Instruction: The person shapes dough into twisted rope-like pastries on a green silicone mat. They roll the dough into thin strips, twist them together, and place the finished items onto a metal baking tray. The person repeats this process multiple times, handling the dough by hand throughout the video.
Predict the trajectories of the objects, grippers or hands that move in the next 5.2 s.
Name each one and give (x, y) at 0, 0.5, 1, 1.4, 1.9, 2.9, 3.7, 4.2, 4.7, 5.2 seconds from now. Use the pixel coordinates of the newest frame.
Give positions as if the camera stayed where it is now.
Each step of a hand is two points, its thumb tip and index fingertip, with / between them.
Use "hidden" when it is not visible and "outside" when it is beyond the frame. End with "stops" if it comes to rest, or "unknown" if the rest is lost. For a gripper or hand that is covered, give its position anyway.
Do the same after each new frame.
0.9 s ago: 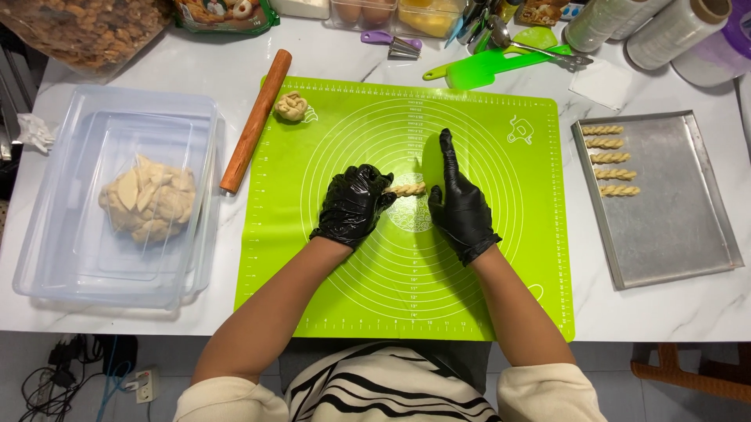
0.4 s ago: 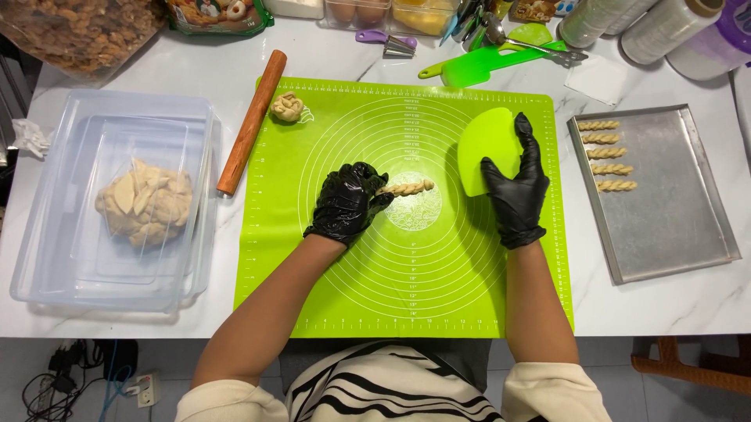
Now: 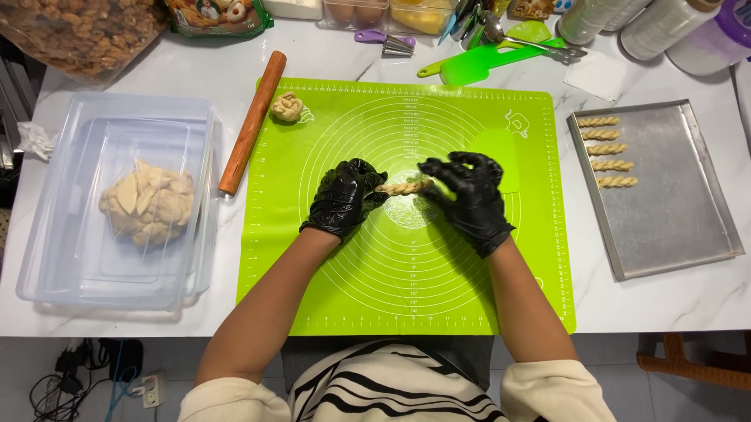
twisted dough rope: (400, 188) (398, 189) (401, 187) (442, 197) (632, 222) (625, 202) stops
small dough ball: (286, 108) (286, 108) (286, 108) (286, 108) (286, 108) (286, 108) (293, 107) (302, 114) (304, 108) (307, 123)
left hand: (387, 198)/(381, 182) (384, 205)/(379, 180) (388, 194)/(388, 177) (434, 215)/(433, 197) (616, 230)/(615, 214) (595, 222)/(605, 197) (286, 111)/(283, 56) (301, 101)/(312, 90) (298, 103)/(314, 71) (313, 121)/(317, 98)
right hand: (422, 188)/(422, 171) (416, 191)/(414, 176) (417, 190)/(417, 180) (457, 197)/(456, 194) (643, 220)/(648, 210) (678, 193)/(700, 169) (630, 161)/(637, 137) (608, 164)/(611, 140) (595, 164)/(596, 143) (581, 167)/(579, 146)

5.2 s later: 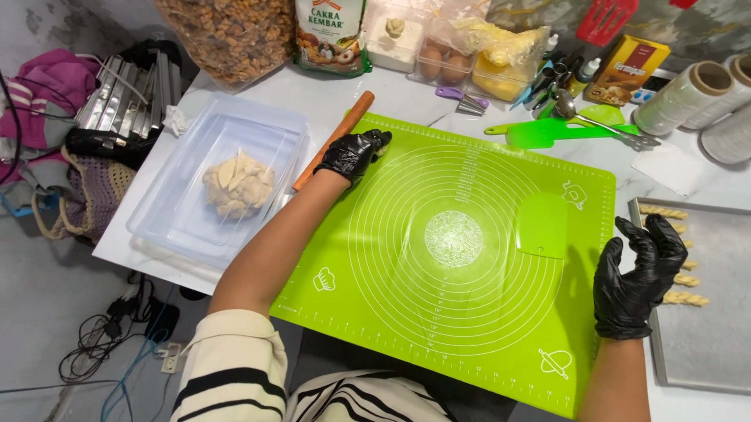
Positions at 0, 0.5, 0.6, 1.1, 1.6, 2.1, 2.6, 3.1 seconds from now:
clear plastic container lid: (221, 178) (221, 178) (221, 178) (221, 176) (199, 61) (280, 24) (306, 66) (306, 66)
left hand: (381, 149)/(390, 132) (375, 157)/(363, 106) (340, 162)/(321, 130) (268, 194)/(250, 190) (155, 93)/(106, 76) (223, 34)/(217, 20) (236, 64)/(226, 49) (274, 202)/(254, 153)
right hand: (627, 241)/(626, 221) (619, 240)/(621, 219) (618, 242)/(620, 220) (603, 242)/(602, 223) (593, 239)/(594, 222) (591, 237)/(589, 220) (586, 238)/(585, 221) (574, 241)/(574, 224)

